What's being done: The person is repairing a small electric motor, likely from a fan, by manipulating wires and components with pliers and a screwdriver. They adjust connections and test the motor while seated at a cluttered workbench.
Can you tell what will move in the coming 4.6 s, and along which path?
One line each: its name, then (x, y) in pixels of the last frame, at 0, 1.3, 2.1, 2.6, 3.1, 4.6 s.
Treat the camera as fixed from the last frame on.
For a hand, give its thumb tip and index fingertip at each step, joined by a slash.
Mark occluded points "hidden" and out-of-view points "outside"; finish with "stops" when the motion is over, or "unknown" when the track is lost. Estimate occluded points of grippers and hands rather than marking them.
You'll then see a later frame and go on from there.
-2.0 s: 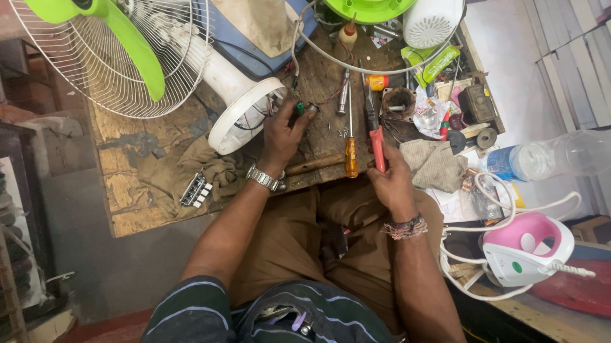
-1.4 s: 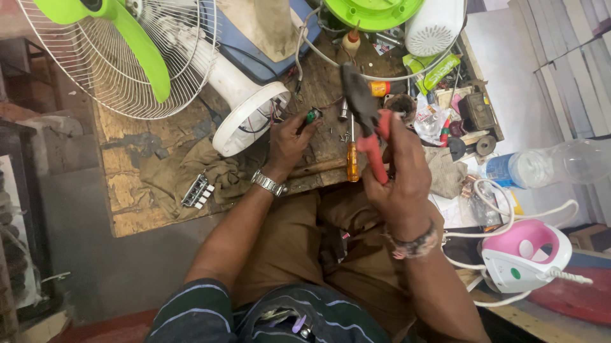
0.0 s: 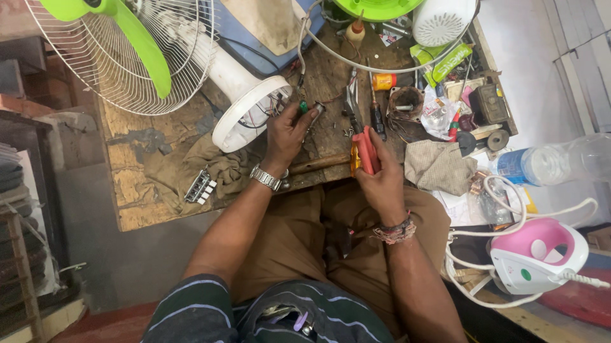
red-handled pliers: (361, 139) (381, 139) (357, 139) (352, 141) (329, 162) (325, 158)
small green-handled screwdriver: (303, 107) (291, 118) hidden hidden hidden hidden
wired push-button switch assembly: (313, 116) (303, 134) (302, 132) (301, 118) hidden hidden
left hand: (314, 113)/(312, 108) (303, 125)/(299, 113) (294, 138)/(299, 115) (298, 127)/(292, 120) (298, 120)/(296, 114) (302, 129)/(300, 125)
right hand: (360, 170)/(372, 128) (367, 168)/(389, 129) (353, 170)/(368, 146) (349, 175)/(348, 161) (339, 185)/(325, 168) (338, 178)/(320, 164)

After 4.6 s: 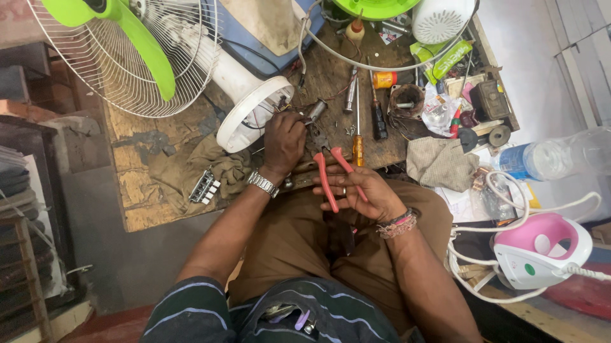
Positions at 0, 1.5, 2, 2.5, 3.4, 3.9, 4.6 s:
red-handled pliers: (327, 157) (335, 149) (338, 145) (338, 150) (352, 154) (346, 154) (323, 124)
left hand: (304, 128)/(302, 125) (307, 130)/(308, 115) (309, 130)/(310, 116) (308, 137)/(309, 124) (307, 128)/(306, 112) (304, 123)/(304, 119) (298, 133)/(294, 126)
right hand: (340, 177)/(323, 163) (351, 176)/(342, 150) (353, 168)/(349, 148) (352, 173)/(347, 154) (356, 186)/(359, 160) (350, 187)/(353, 162) (312, 153)/(330, 142)

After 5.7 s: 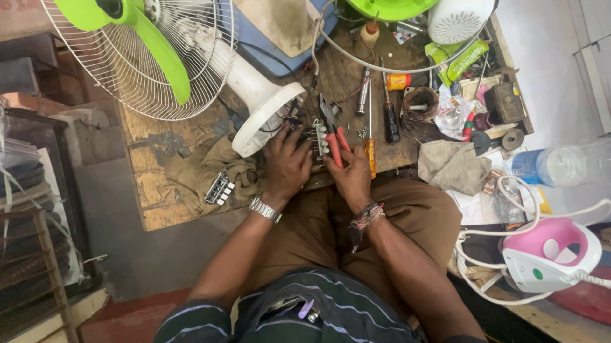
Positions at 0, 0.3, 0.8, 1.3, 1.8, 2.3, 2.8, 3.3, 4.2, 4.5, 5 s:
red-handled pliers: (333, 134) (340, 132) (336, 127) (342, 124) (341, 125) (336, 131) (336, 131) (328, 128) (392, 89) (354, 82) (354, 82)
small green-handled screwdriver: hidden (297, 140) (297, 140) (300, 141) (310, 118) (309, 121) (305, 116) (307, 116) (297, 150) (292, 151) (297, 156)
wired push-button switch assembly: (321, 139) (321, 139) (321, 136) (326, 138) (319, 147) (321, 144) (319, 141) (320, 144) (311, 140) stops
silver metal cylinder: (330, 114) (330, 114) (330, 114) (330, 114) (330, 114) (330, 114) (330, 114) (330, 114) (330, 114) (324, 130) (323, 146)
left hand: (308, 152)/(307, 139) (279, 160)/(280, 142) (286, 143)/(288, 142) (301, 148)/(292, 142) (319, 123)/(314, 115) (315, 124)/(313, 115) (312, 120)/(309, 114) (316, 121)/(309, 115) (306, 155)/(298, 146) (302, 151)/(294, 145) (305, 155)/(298, 147)
right hand: (324, 159)/(335, 148) (329, 157)/(338, 148) (323, 153)/(337, 139) (329, 149)/(343, 146) (328, 153)/(342, 142) (322, 158)/(336, 146) (323, 158)/(338, 148) (321, 155)/(334, 145) (368, 115)/(359, 102) (335, 132)/(335, 127) (320, 155)/(323, 137)

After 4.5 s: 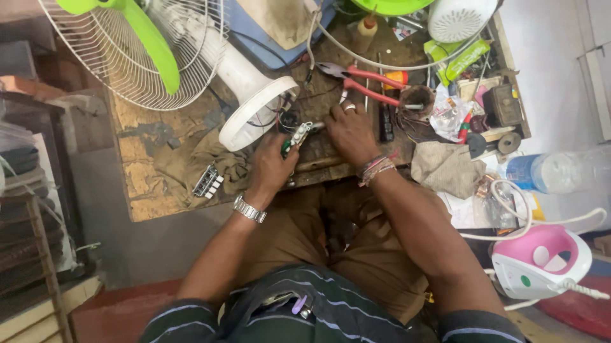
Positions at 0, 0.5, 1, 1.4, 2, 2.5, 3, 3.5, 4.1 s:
red-handled pliers: (355, 79) (355, 79) (343, 74) (352, 79) (374, 84) (366, 87) (357, 89) (338, 192) (325, 180)
small green-handled screwdriver: (286, 146) (291, 151) (283, 131) (291, 116) (293, 109) (290, 108) (286, 128) (289, 126) (288, 141)
silver metal cylinder: (318, 126) (316, 142) stops
left hand: (296, 146)/(288, 139) (299, 150)/(292, 142) (292, 134)/(291, 121) (301, 117)/(301, 101) (304, 110)/(300, 97) (301, 110)/(299, 98) (296, 134)/(285, 124) (295, 136)/(289, 128) (293, 148)/(290, 135)
right hand: (331, 128)/(331, 123) (315, 151)/(318, 132) (357, 105)/(358, 76) (358, 101)/(365, 92) (358, 111)/(359, 110) (352, 114)/(354, 112) (345, 120)/(348, 114) (353, 203)/(343, 189) (334, 198)/(333, 181)

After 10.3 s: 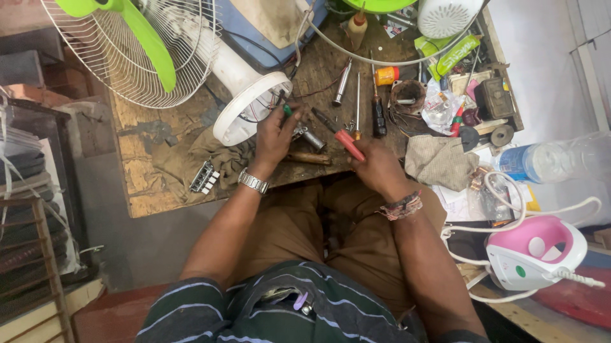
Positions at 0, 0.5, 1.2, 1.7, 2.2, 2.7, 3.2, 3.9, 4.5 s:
small green-handled screwdriver: (287, 110) (290, 111) (294, 111) (293, 113) (295, 116) (294, 116) (292, 116) (293, 117) (296, 120)
left hand: (298, 113)/(298, 105) (302, 116)/(299, 112) (304, 116)/(300, 115) (303, 117)/(300, 114) (305, 120)/(302, 117) stops

